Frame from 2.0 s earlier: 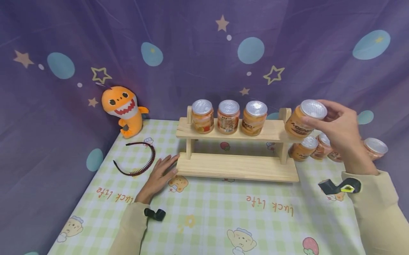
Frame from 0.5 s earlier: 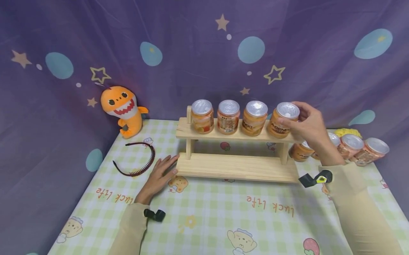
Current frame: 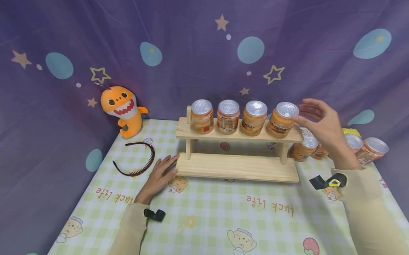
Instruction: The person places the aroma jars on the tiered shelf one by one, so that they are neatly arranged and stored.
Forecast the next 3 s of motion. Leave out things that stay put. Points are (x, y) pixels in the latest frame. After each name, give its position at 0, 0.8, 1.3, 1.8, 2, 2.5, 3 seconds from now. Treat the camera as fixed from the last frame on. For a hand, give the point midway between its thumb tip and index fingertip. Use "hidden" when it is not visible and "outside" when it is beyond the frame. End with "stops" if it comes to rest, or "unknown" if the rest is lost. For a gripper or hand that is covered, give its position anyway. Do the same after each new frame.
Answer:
right hand: (292, 109) (361, 112) (388, 124) (387, 133) (382, 139) (371, 143) (364, 143)

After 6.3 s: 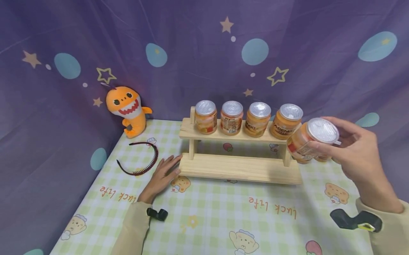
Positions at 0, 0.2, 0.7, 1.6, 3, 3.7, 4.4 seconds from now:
orange aroma jar with silver lid: (312, 140) (296, 141) (259, 147) (218, 153) (202, 156) stops
right hand: (310, 133) (293, 136) (255, 142) (210, 148) (193, 152) (209, 149) (252, 154)

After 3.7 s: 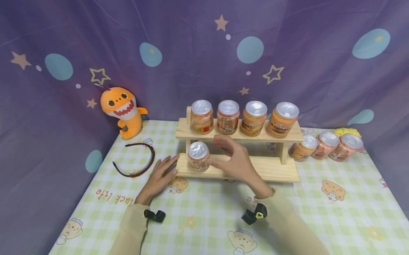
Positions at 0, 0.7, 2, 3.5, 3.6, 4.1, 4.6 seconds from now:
orange aroma jar with silver lid: (345, 147) (345, 147) (345, 147) (346, 149) (346, 149) (347, 148) (355, 148)
right hand: (206, 149) (249, 153) (345, 148) (345, 142) (344, 141) (343, 141) (353, 140)

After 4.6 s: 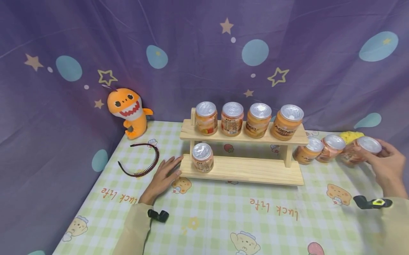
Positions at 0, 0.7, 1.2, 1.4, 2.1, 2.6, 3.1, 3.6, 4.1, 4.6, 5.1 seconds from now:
orange aroma jar with silver lid: (360, 151) (375, 146) (377, 144) (373, 143) (337, 145) (299, 149) (270, 153) (249, 155) (236, 158) (231, 159) (231, 160)
right hand: (360, 144) (375, 138) (377, 136) (372, 134) (336, 137) (296, 144) (266, 147) (244, 150) (229, 153) (224, 155) (225, 155)

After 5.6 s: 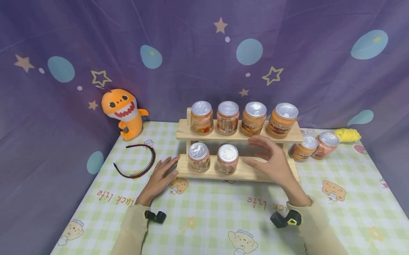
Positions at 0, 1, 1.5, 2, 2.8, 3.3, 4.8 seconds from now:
orange aroma jar with silver lid: (325, 145) (325, 145) (325, 145) (325, 145) (325, 146) (329, 146) (347, 139)
right hand: (244, 148) (321, 132) (334, 133) (327, 138) (322, 138) (325, 139) (349, 131)

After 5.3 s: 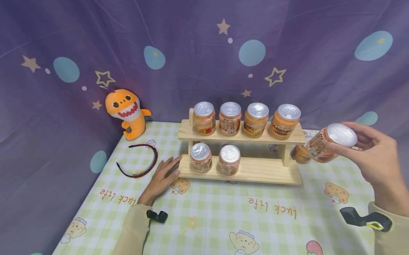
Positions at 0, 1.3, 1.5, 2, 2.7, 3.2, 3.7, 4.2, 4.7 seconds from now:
orange aroma jar with silver lid: (331, 142) (263, 158) (259, 159) (255, 161) stops
right hand: (330, 134) (257, 152) (253, 153) (249, 155) (250, 154) (271, 150) (307, 140) (319, 137) (307, 139)

